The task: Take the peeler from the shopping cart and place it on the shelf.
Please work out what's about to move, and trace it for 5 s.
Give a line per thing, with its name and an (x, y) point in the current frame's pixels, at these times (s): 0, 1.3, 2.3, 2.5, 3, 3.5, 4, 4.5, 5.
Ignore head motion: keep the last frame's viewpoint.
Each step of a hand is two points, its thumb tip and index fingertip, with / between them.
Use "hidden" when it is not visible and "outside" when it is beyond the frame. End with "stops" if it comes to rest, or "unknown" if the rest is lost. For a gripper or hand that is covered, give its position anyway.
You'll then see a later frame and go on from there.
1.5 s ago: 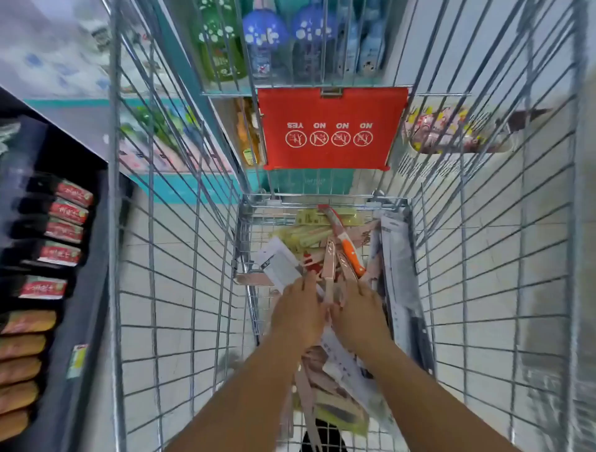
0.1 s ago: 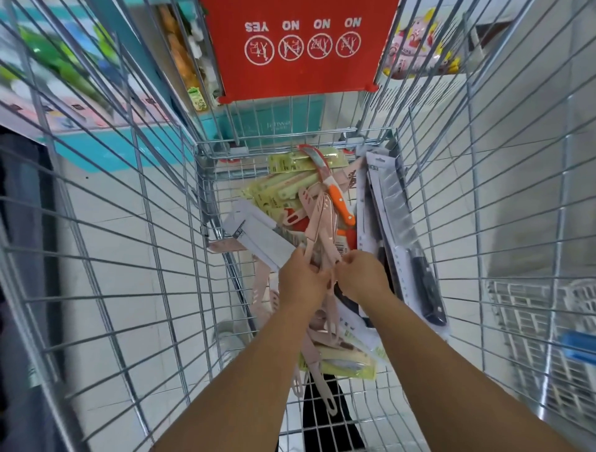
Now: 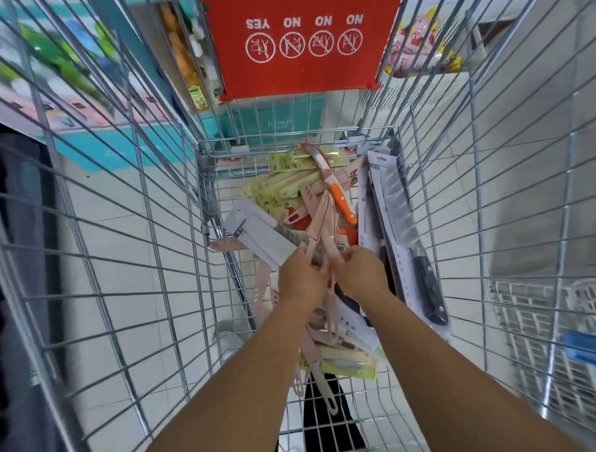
pink sheathed knife: (315, 233) (220, 206) (219, 175) (218, 176) (216, 196) (216, 196) hidden hidden hidden
pink sheathed knife: (329, 240) (279, 227) (242, 192) (233, 184) (239, 185) (239, 185) hidden hidden hidden
packaged black-handled kitchen knife: (287, 259) (287, 259) (287, 259) (287, 259) (277, 280) (306, 289) (333, 284) (323, 268) (325, 269)
pink sheathed knife: hidden hidden hidden hidden (259, 288) (260, 283) (238, 213) (238, 179) (238, 179)
left hand: (330, 252)/(323, 261) (232, 222)/(233, 230) (220, 203)/(209, 192) (229, 218)/(212, 194) (258, 308)/(235, 283) (259, 317)/(247, 309) (247, 248)/(241, 238) (272, 215)/(286, 174) (263, 233)/(249, 214)
right hand: (335, 255)/(336, 271) (301, 252)/(302, 241) (241, 203)/(232, 202) (245, 212)/(238, 201) (294, 281)/(283, 243) (313, 266)/(310, 253) (339, 263)/(339, 244) (324, 245)/(315, 202) (296, 207)/(328, 188)

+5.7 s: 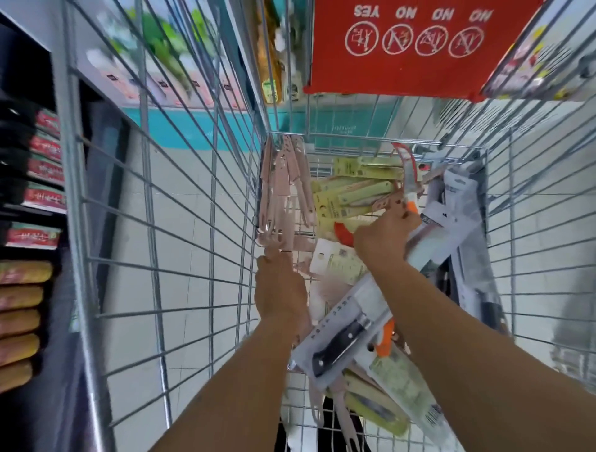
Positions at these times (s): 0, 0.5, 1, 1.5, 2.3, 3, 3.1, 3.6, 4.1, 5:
packaged black-handled kitchen knife: (372, 298) (372, 298) (372, 298) (372, 298) (358, 288) (323, 305) (327, 310) (324, 321) (271, 323) (278, 319)
packaged black-handled kitchen knife: hidden hidden hidden (449, 266) (448, 297) (432, 300) (391, 305) (337, 328) (278, 324) (284, 321)
bunch of pink sheathed knives: (391, 205) (319, 201) (304, 175) (305, 180) (305, 180) hidden hidden hidden hidden hidden
pink sheathed knife: hidden hidden hidden hidden hidden hidden hidden hidden (318, 365) (370, 300)
left hand: (288, 269)/(269, 246) (289, 219)/(285, 199) (276, 192)/(277, 168) (340, 204)/(341, 175) (371, 305)/(334, 268) (346, 301)/(318, 289) (350, 302)/(323, 287) (380, 368)/(318, 277) (309, 320)/(247, 281) (315, 326)/(250, 291)
right hand: (364, 233)/(399, 205) (320, 236)/(333, 196) (291, 197)/(299, 182) (369, 212)/(370, 170) (433, 267)/(474, 240) (436, 267)/(415, 245) (395, 283)/(385, 260) (347, 330)/(335, 344) (305, 385)/(332, 330) (371, 287)/(362, 287)

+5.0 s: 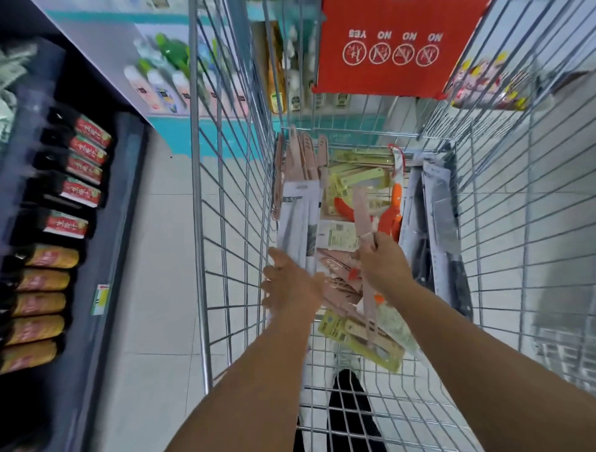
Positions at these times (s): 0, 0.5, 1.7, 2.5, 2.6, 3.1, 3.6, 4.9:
packaged black-handled kitchen knife: (294, 261) (295, 261) (301, 257) (301, 257) (301, 257) (301, 257) (301, 257) (292, 293)
packaged black-handled kitchen knife: (300, 261) (300, 259) (307, 256) (307, 256) (307, 256) (307, 256) hidden (298, 293)
stack of packaged kitchen knives: (438, 238) (438, 238) (438, 238) (438, 238) (438, 238) (427, 246) (428, 236) (432, 250)
pink sheathed knife: (366, 252) (327, 193) (323, 166) stops
orange-handled curved knife with red sheath: (386, 228) hidden (381, 250) (402, 237) stops
small knife on yellow card: (337, 236) (337, 236) (337, 236) (369, 234) (369, 233) (360, 209) (385, 162) (363, 171)
left hand: (323, 273)/(270, 246) (314, 258)/(278, 258) (349, 259)/(354, 217) (355, 242)/(360, 212) (356, 234)/(362, 211) (350, 212)/(348, 216) (362, 165)/(371, 145) (299, 278)/(277, 259)
right hand: (367, 238)/(360, 242) (330, 177)/(325, 188) (374, 267)/(396, 230) (400, 254)/(408, 230) (412, 243)/(416, 220) (423, 258)/(448, 239) (415, 237)/(442, 233) (307, 295)/(305, 272)

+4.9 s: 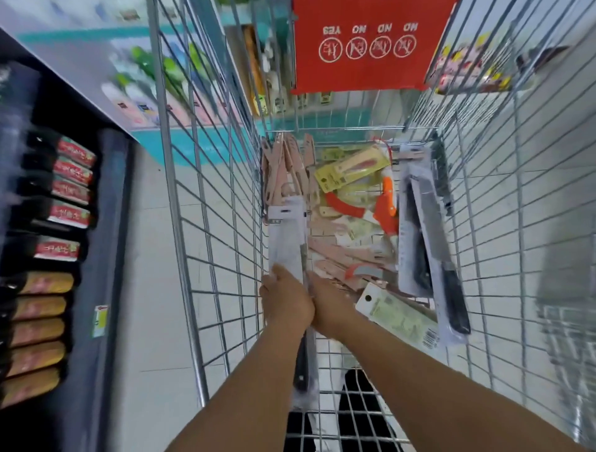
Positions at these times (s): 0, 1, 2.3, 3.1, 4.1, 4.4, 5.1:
packaged black-handled kitchen knife: (292, 298) (278, 264) stops
packaged black-handled kitchen knife: (297, 298) (303, 280) hidden hidden hidden hidden hidden
stack of packaged kitchen knives: (428, 242) (428, 245) (311, 293) (306, 283) (314, 290) stops
orange-handled curved knife with red sheath: (389, 224) (389, 224) (389, 224) (389, 224) (397, 236) (404, 258) (404, 258)
left hand: (297, 283)/(273, 266) (405, 255)/(411, 256) (290, 329)/(278, 294) (310, 296)/(314, 269) (334, 178)/(351, 153) (355, 162)/(363, 140) (375, 198)/(368, 203)
right hand: (306, 299)/(302, 275) (421, 258)/(446, 251) (295, 295)/(317, 283) (361, 253)/(362, 234) (387, 230)/(397, 225) (378, 191)/(399, 187) (380, 195)/(390, 200)

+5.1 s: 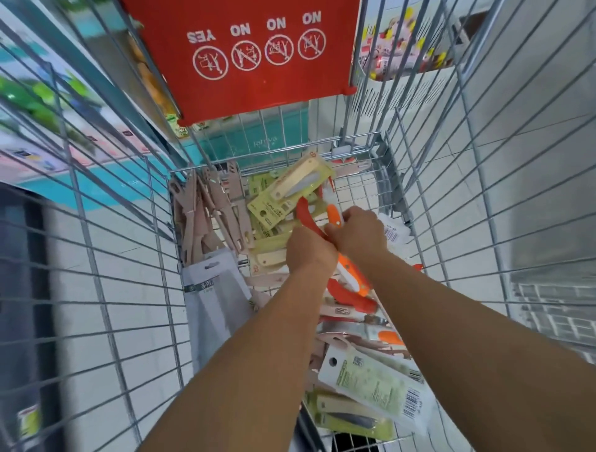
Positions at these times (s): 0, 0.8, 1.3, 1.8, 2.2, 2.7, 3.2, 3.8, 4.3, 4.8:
orange-handled curved knife: (333, 212) (352, 245) (319, 319) (299, 334) (307, 370) outside outside hidden hidden hidden
orange-handled curved knife with red sheath: (328, 244) (332, 235) (298, 293) (280, 301) (288, 320) (350, 419) (372, 388) stops
green and white carded knife pack: (377, 387) (377, 387) (354, 374) (368, 377) (412, 434) (410, 391) (367, 257) (312, 177) (309, 190) (291, 189)
pink sheathed knife: (349, 168) (349, 168) (349, 168) (349, 168) (349, 168) (349, 168) (349, 168) (349, 168) (344, 163) (355, 191)
left hand: (321, 231)/(315, 237) (363, 232)/(352, 244) (330, 309)/(298, 285) (307, 324)/(286, 308) (313, 360)/(300, 343) (377, 450)/(375, 426) (357, 238)/(367, 244) (316, 193)/(302, 162) (287, 208)/(284, 158) (270, 203)/(263, 168)
right hand: (327, 224)/(340, 227) (352, 275)/(348, 273) (367, 425)/(371, 340) (370, 411)/(385, 344) (403, 440)/(411, 416) (410, 396)/(410, 384) (343, 267)/(351, 254) (338, 197)/(327, 210) (345, 173)/(341, 168) (378, 215)/(378, 203)

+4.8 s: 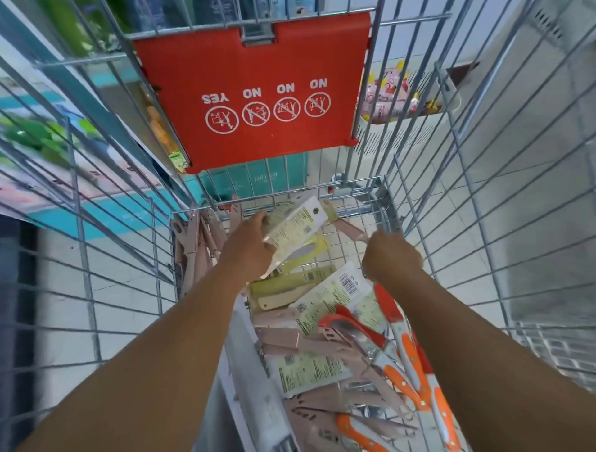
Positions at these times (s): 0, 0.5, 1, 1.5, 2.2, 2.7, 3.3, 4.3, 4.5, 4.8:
small knife on yellow card: hidden hidden hidden (306, 225) (320, 234) (336, 224) stops
green and white carded knife pack: (293, 231) (318, 239) (312, 230) (319, 256) (344, 267) (364, 242) (366, 235) stops
pink sheathed knife: (356, 233) (349, 213) (340, 206) (334, 210) (383, 206) (380, 202) (316, 222) (227, 246) stops
left hand: (271, 244)/(265, 209) (303, 257)/(296, 213) (305, 272)/(284, 225) (289, 230)/(276, 230) (302, 246)/(305, 246) (295, 260)/(296, 234) (279, 257)/(270, 235) (226, 292)/(233, 275) (226, 306)/(233, 266) (325, 341)/(336, 300)
right hand: (379, 259)/(379, 246) (357, 234)/(354, 245) (346, 229)/(344, 246) (339, 234)/(335, 247) (373, 241)/(362, 235) (380, 233)/(374, 221) (329, 250)/(323, 249) (243, 296)/(225, 285) (295, 302)/(280, 280) (368, 337)/(391, 294)

